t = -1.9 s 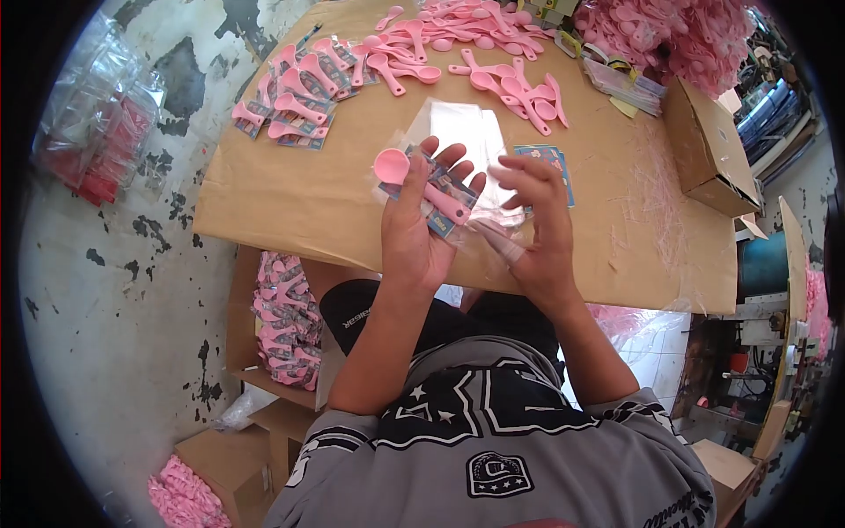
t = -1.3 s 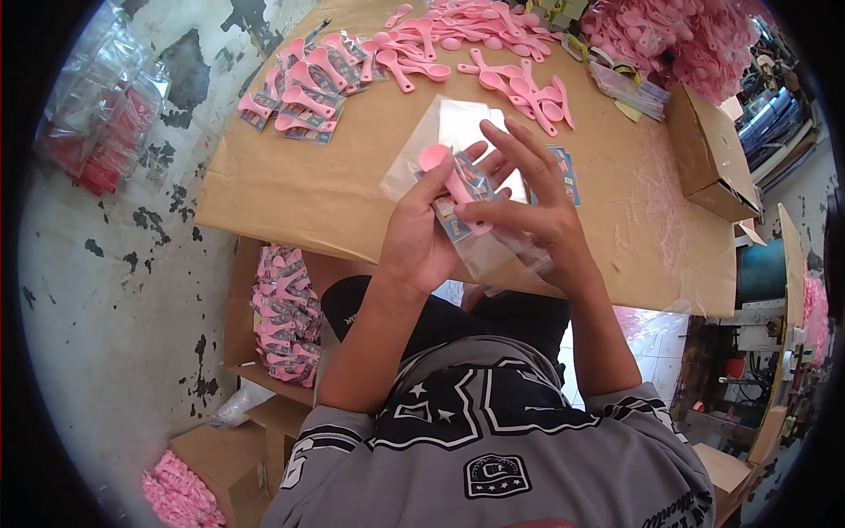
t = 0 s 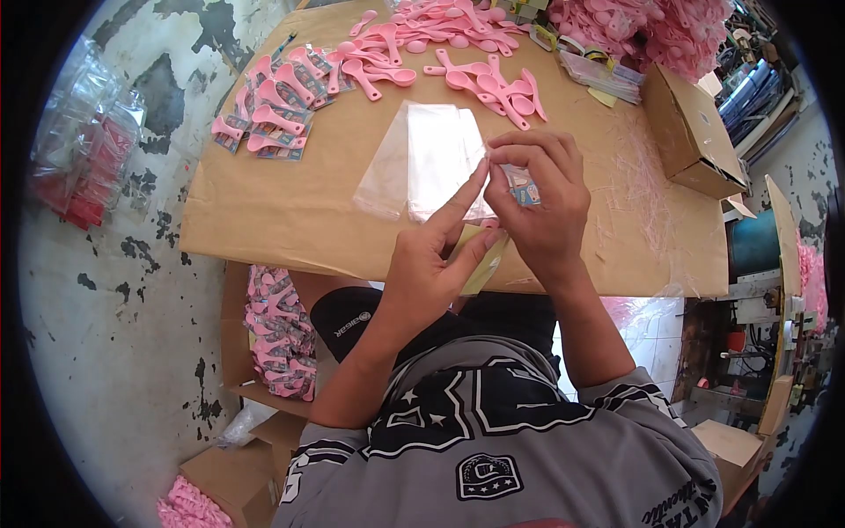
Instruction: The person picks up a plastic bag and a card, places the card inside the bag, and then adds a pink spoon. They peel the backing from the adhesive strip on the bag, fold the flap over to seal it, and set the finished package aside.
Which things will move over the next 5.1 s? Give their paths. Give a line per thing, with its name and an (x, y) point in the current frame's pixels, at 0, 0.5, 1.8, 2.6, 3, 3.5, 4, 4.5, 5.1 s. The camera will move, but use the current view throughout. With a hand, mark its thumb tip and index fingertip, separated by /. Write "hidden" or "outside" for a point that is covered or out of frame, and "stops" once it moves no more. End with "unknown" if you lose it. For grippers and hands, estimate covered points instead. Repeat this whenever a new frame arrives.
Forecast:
clear bag packed with pink spoon and card: (478, 248) (437, 237) (482, 233) (464, 214) (295, 121) stops
clear plastic bag: (383, 172) (383, 172) (383, 172) (383, 172) (383, 172) (384, 168) (380, 160) (370, 148) (347, 152)
blue printed card: (523, 185) (523, 185) (523, 185) (523, 185) (523, 185) (553, 147) (582, 151) (598, 161) (557, 171)
left hand: (488, 236)/(478, 170) (438, 210)/(436, 186) (441, 197)/(449, 194) (443, 217)/(449, 187) (333, 147)/(321, 131) (381, 150)/(362, 153) (375, 148)/(371, 153) (342, 136)/(339, 144) (340, 148)/(353, 136)
right hand: (499, 172)/(498, 158) (706, 146)/(689, 123) (521, 195)/(505, 199) (502, 199)/(507, 148) (547, 167)/(566, 165) (547, 160)/(557, 176) (564, 156)/(564, 165) (565, 156)/(561, 162) (537, 176)/(536, 163)

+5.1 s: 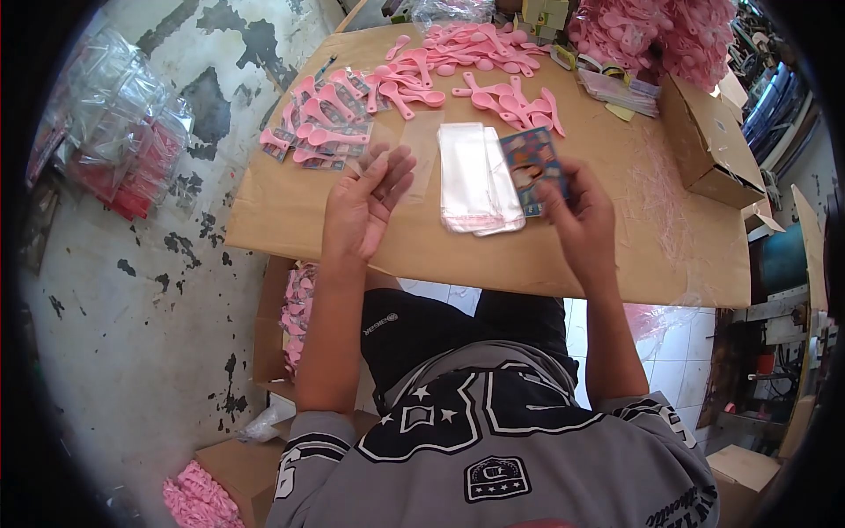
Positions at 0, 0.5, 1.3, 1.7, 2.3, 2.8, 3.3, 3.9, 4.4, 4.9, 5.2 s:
clear plastic bag: (380, 161) (417, 172) (420, 186) (428, 191) (397, 189) (366, 207) (335, 201) (348, 196) (350, 195) (363, 194) (348, 199)
blue printed card: (533, 166) (469, 181) (394, 176) (393, 177) (396, 190) (371, 203) (345, 200) (359, 198) (364, 197) (367, 196) (355, 197)
pink plastic spoon: (554, 111) (554, 111) (554, 111) (554, 111) (554, 111) (555, 107) (487, 194) (474, 211) (453, 225) (438, 200) (421, 210)
left hand: (376, 159)/(387, 150) (427, 169)/(434, 152) (437, 182)/(431, 152) (424, 164)/(410, 118) (402, 164)/(419, 147) (347, 182)/(368, 163) (307, 192)/(332, 165) (313, 192)/(339, 160) (320, 194)/(345, 154) (312, 200)/(342, 147) (313, 192)/(335, 153)
right hand: (544, 182)/(545, 172) (493, 199)/(490, 197) (466, 195)/(463, 191) (474, 205)/(479, 198) (466, 223)/(461, 216) (553, 110)/(564, 110) (512, 209)/(509, 205) (520, 228)/(515, 221) (499, 240)/(495, 230) (463, 227)/(466, 221) (459, 231)/(463, 229)

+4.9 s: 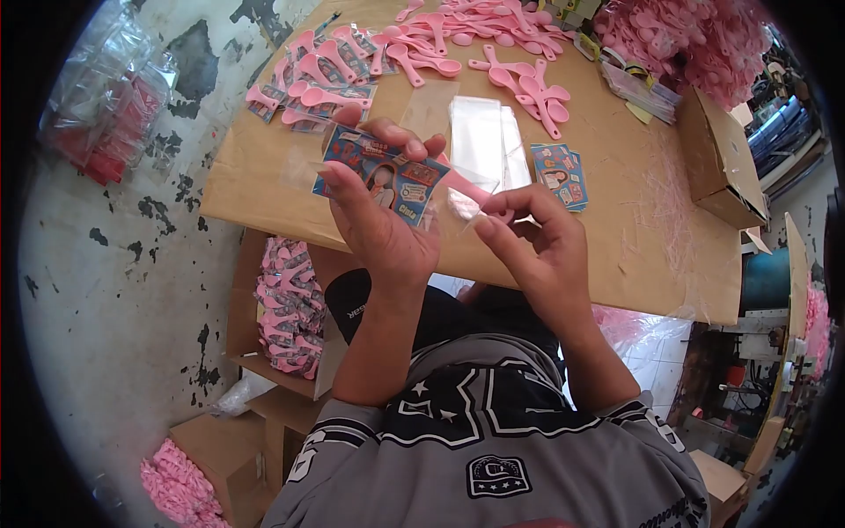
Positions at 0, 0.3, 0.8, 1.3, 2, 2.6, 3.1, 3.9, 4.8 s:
clear plastic bag: (393, 181) (383, 185) (365, 168) (448, 180) (475, 208) (490, 205) (498, 226) (483, 209) (500, 235)
blue printed card: (380, 176) (371, 175) (362, 165) (447, 179) (469, 194) (489, 213) (496, 237) (483, 216) (500, 234)
pink plastic spoon: (459, 186) (439, 196) (458, 204) (436, 163) (466, 177) (489, 218) (487, 220) (484, 224) (503, 244)
left hand: (308, 176)/(351, 109) (311, 165)/(341, 116) (289, 152)/(323, 112) (406, 139)/(444, 118) (461, 145)/(498, 138) (499, 184)/(504, 150) (505, 217)/(506, 150) (481, 182)/(491, 165) (473, 200)/(475, 189)
right hand: (486, 221)/(488, 213) (483, 227)/(486, 224) (512, 223)/(520, 206) (474, 211)/(504, 190) (499, 215)/(478, 190) (526, 191)/(552, 148) (529, 168)/(533, 145) (553, 187)/(543, 175) (546, 199)/(535, 193)

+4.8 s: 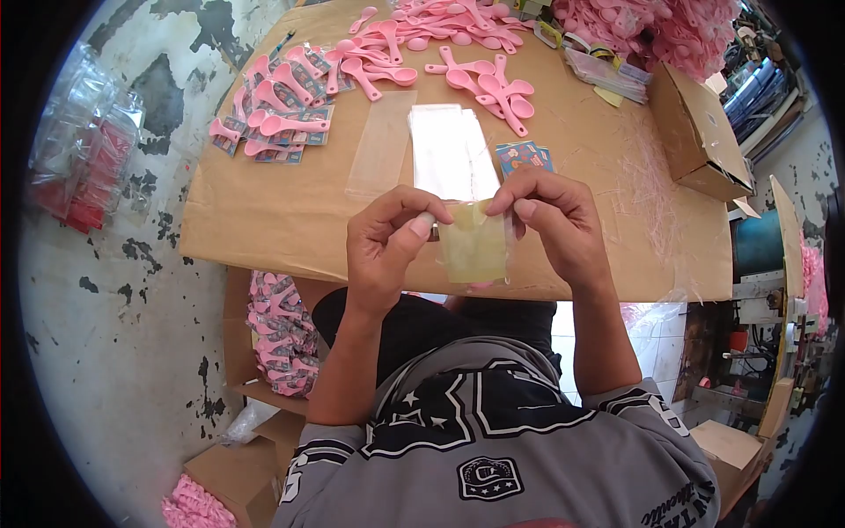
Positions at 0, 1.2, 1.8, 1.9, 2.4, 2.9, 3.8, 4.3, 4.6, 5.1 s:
clear plastic bag: (474, 243) (232, 178) stops
blue printed card: (474, 243) (236, 177) stops
pink plastic spoon: (477, 253) (230, 176) stops
clear plastic bag: (380, 143) (384, 141) (358, 153) (350, 141) (386, 175) (415, 200) (458, 165) (450, 194) (397, 202) (334, 209)
blue printed card: (523, 161) (528, 177) (588, 138) (598, 144) (521, 214) (496, 227) (463, 165) (433, 186) (397, 204) (329, 205)
left hand: (435, 219)/(435, 208) (372, 153)/(349, 157) (349, 156)/(344, 146) (349, 162)/(349, 151) (381, 171)/(379, 159) (421, 192)/(412, 182) (471, 167)/(456, 123) (439, 156)/(428, 101) (395, 164)/(402, 127) (292, 175)/(315, 145)
right hand: (510, 210)/(498, 204) (529, 185)/(561, 188) (601, 149)/(601, 146) (603, 157)/(595, 155) (538, 216)/(528, 209) (513, 234)/(507, 226) (498, 188)/(494, 179) (476, 207)/(493, 212) (465, 218)/(482, 202) (518, 118)/(530, 116)

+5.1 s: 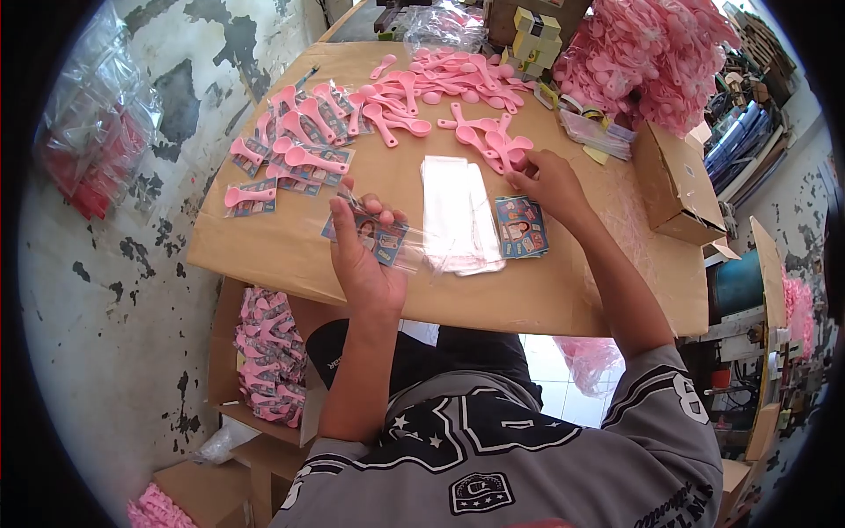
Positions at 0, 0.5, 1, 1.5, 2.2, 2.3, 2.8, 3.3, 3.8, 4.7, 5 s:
clear plastic bag: (371, 238) (354, 220) (423, 228) (445, 231) (441, 236) (454, 245) (473, 244) (474, 255) (483, 265) (476, 265) (482, 270)
blue printed card: (366, 234) (342, 216) (412, 222) (441, 229) (433, 230) (448, 233) (474, 249) (473, 267) (480, 276) (474, 277) (481, 282)
pink plastic spoon: (503, 154) (499, 176) (430, 231) (433, 219) (425, 216) (442, 221) (470, 257) (465, 271) (464, 275) (464, 281) (462, 274)
left hand: (329, 204)/(349, 181) (302, 201)/(320, 178) (374, 195)/(401, 177) (424, 196)/(450, 188) (422, 188)/(455, 176) (442, 194)/(475, 185) (475, 223)/(477, 195) (485, 247)/(473, 197) (494, 261)/(486, 204) (482, 257)/(479, 206) (484, 269)/(482, 220)
right hand: (516, 174)/(526, 173) (522, 202)/(524, 195) (472, 255)/(472, 243) (466, 262)/(494, 225) (492, 257)/(482, 203) (484, 249)/(464, 219) (481, 241)/(491, 195) (497, 210)/(499, 185) (510, 211)/(511, 196) (506, 215)/(508, 200) (513, 216)/(516, 206)

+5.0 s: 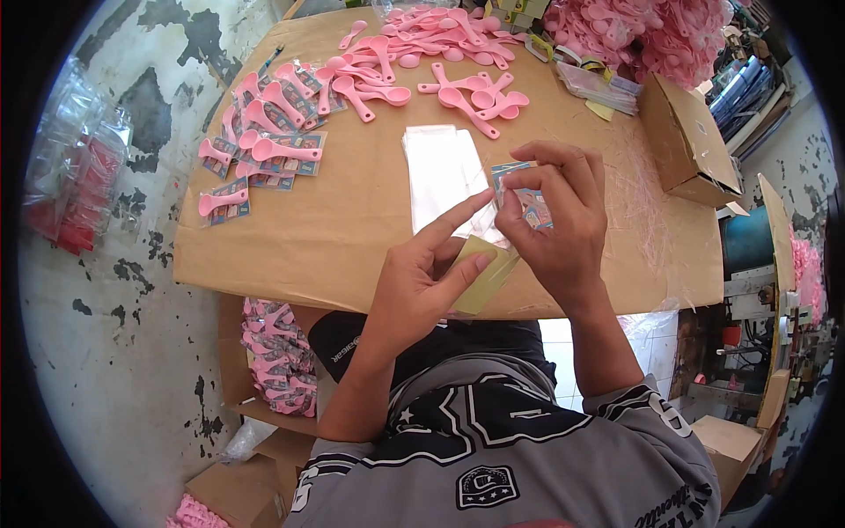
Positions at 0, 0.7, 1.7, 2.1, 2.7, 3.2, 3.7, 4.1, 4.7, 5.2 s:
clear plastic bag: (481, 263) (450, 236) (486, 249) (479, 256) (259, 185) stops
blue printed card: (481, 275) (450, 241) (485, 248) (479, 255) (264, 188) (257, 191) stops
pink plastic spoon: (456, 271) (449, 252) (484, 259) (477, 265) (263, 180) (249, 181) stops
blue printed card: (523, 197) (523, 197) (523, 197) (523, 197) (523, 197) (519, 198) (533, 190) (562, 178) (539, 180) (460, 206)
clear plastic bag: hidden (438, 181) (438, 181) (438, 181) (438, 181) (438, 181) (438, 181) (440, 191) (377, 182) (354, 172)
left hand: (483, 263)/(476, 202) (449, 221)/(449, 199) (452, 225)/(461, 215) (457, 247)/(447, 212) (261, 206)/(265, 174) outside (475, 525)/(623, 473) (417, 192)/(389, 201) (370, 186)/(372, 187) (348, 181)/(356, 177)
right hand: (514, 197)/(516, 187) (641, 165)/(631, 143) (527, 218)/(515, 220) (509, 237)/(505, 218) (545, 205)/(545, 191) (520, 201)/(550, 195) (538, 195)/(558, 196) (560, 181)/(557, 183) (538, 190)/(524, 184) (472, 219)/(484, 222)

